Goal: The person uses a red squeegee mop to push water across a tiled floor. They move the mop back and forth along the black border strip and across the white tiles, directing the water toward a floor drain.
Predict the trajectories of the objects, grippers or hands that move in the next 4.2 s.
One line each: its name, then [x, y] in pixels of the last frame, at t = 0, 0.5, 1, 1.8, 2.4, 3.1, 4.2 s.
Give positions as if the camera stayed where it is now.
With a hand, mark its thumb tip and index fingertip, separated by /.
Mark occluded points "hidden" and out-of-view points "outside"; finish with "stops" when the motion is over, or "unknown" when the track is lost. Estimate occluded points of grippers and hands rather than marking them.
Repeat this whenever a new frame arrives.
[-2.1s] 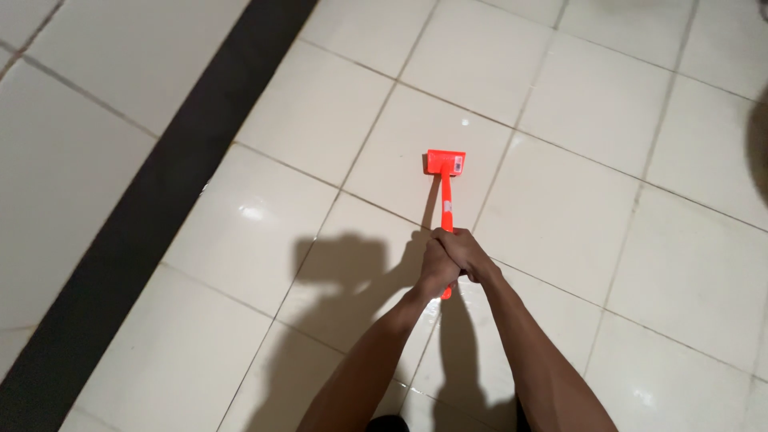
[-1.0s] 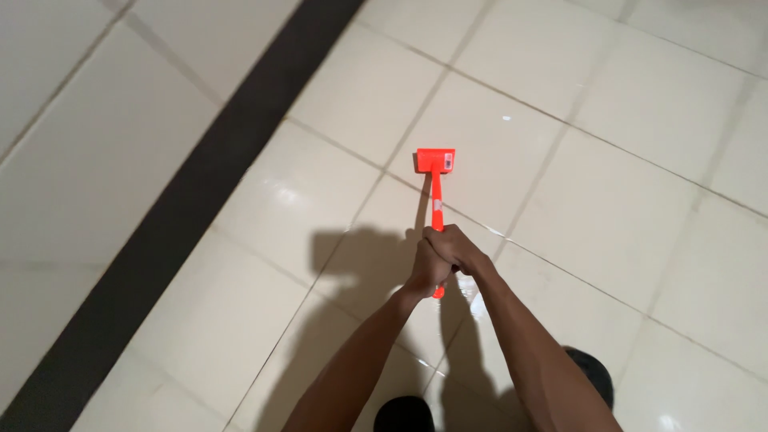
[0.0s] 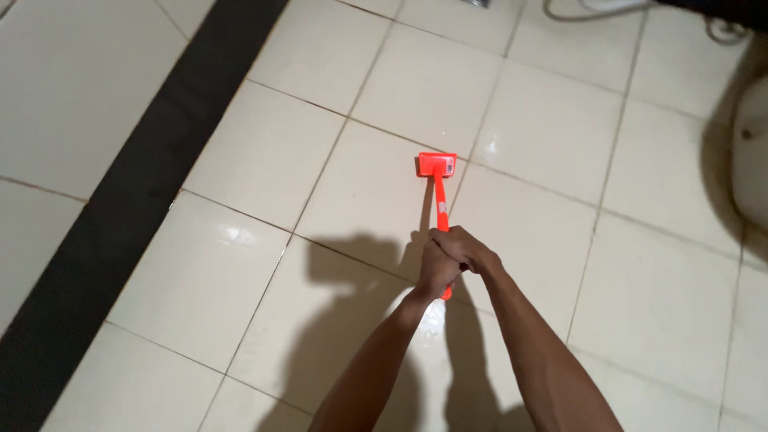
red long-handled squeegee mop: [442, 203] [371, 189] [413, 236] [437, 303] [368, 285] [389, 296] [457, 275]
left hand: [462, 249]/[458, 256] [405, 228]/[406, 232] [453, 270]/[451, 275] [454, 362]/[456, 368] [403, 323]/[408, 335] [432, 332]/[438, 342] [485, 315]/[490, 326]
right hand: [433, 232]/[435, 250] [370, 219]/[379, 235] [427, 280]/[436, 293] [438, 338]/[445, 349] [376, 319]/[386, 326] [399, 332]/[411, 339] [456, 302]/[462, 313]

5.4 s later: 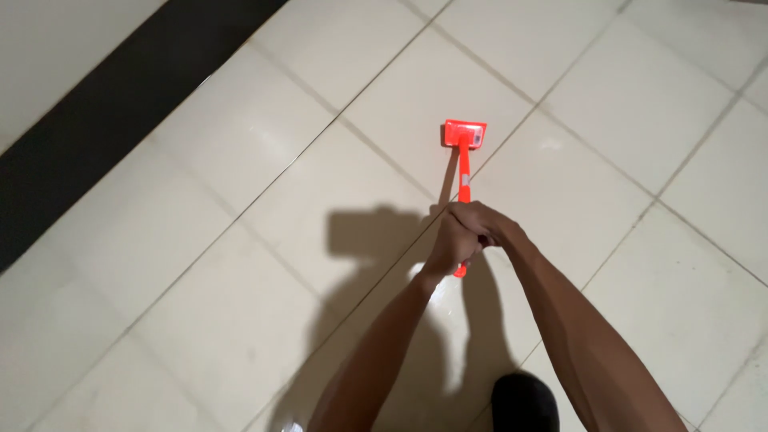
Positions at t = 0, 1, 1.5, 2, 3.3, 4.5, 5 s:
red long-handled squeegee mop: [464, 178] [317, 230] [302, 243] [311, 237] [342, 214] [397, 241] [319, 263]
left hand: [480, 232]/[478, 241] [359, 261]/[365, 263] [338, 262]/[348, 259] [346, 259]/[353, 260] [372, 239]/[380, 245] [413, 271]/[425, 283] [340, 295]/[351, 304]
right hand: [456, 217]/[455, 236] [318, 267]/[334, 282] [309, 275]/[314, 290] [315, 261]/[325, 281] [341, 237]/[349, 263] [404, 268]/[399, 287] [326, 288]/[324, 307]

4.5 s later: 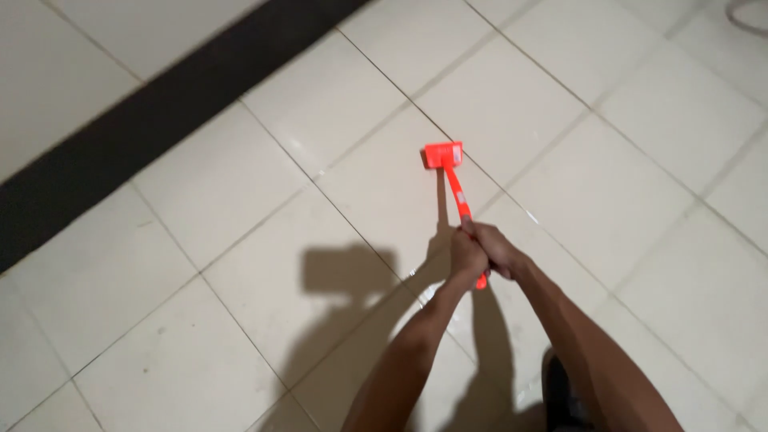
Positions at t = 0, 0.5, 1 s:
red long-handled squeegee mop: [460, 196] [386, 209] [362, 224]
left hand: [473, 224]/[482, 237] [404, 240]/[412, 251] [376, 248]/[390, 258]
right hand: [467, 219]/[457, 239] [392, 232]/[384, 252] [366, 242]/[365, 272]

